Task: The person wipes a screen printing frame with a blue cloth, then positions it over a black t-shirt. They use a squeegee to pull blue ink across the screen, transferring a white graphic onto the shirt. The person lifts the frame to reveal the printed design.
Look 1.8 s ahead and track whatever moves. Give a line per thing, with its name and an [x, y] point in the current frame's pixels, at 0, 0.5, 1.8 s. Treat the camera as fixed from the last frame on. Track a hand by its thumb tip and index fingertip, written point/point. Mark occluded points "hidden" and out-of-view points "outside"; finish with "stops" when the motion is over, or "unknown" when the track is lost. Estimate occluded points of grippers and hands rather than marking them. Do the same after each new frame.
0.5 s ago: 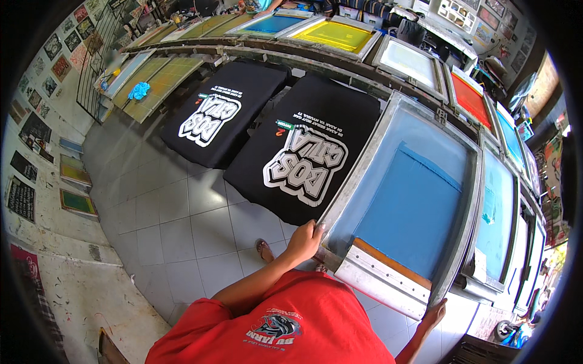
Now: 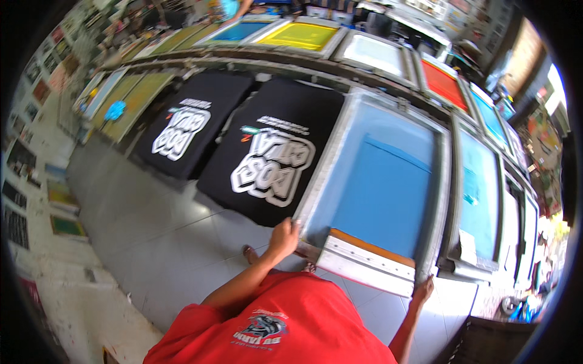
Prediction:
screen printing frame with blue ink and squeegee: [380, 187] [390, 180] [401, 179]
left hand: [297, 221]/[292, 227] [303, 210]/[299, 217] [312, 195]/[311, 202]
right hand: [433, 274]/[421, 277] [433, 263]/[421, 273] [438, 262]/[433, 257]

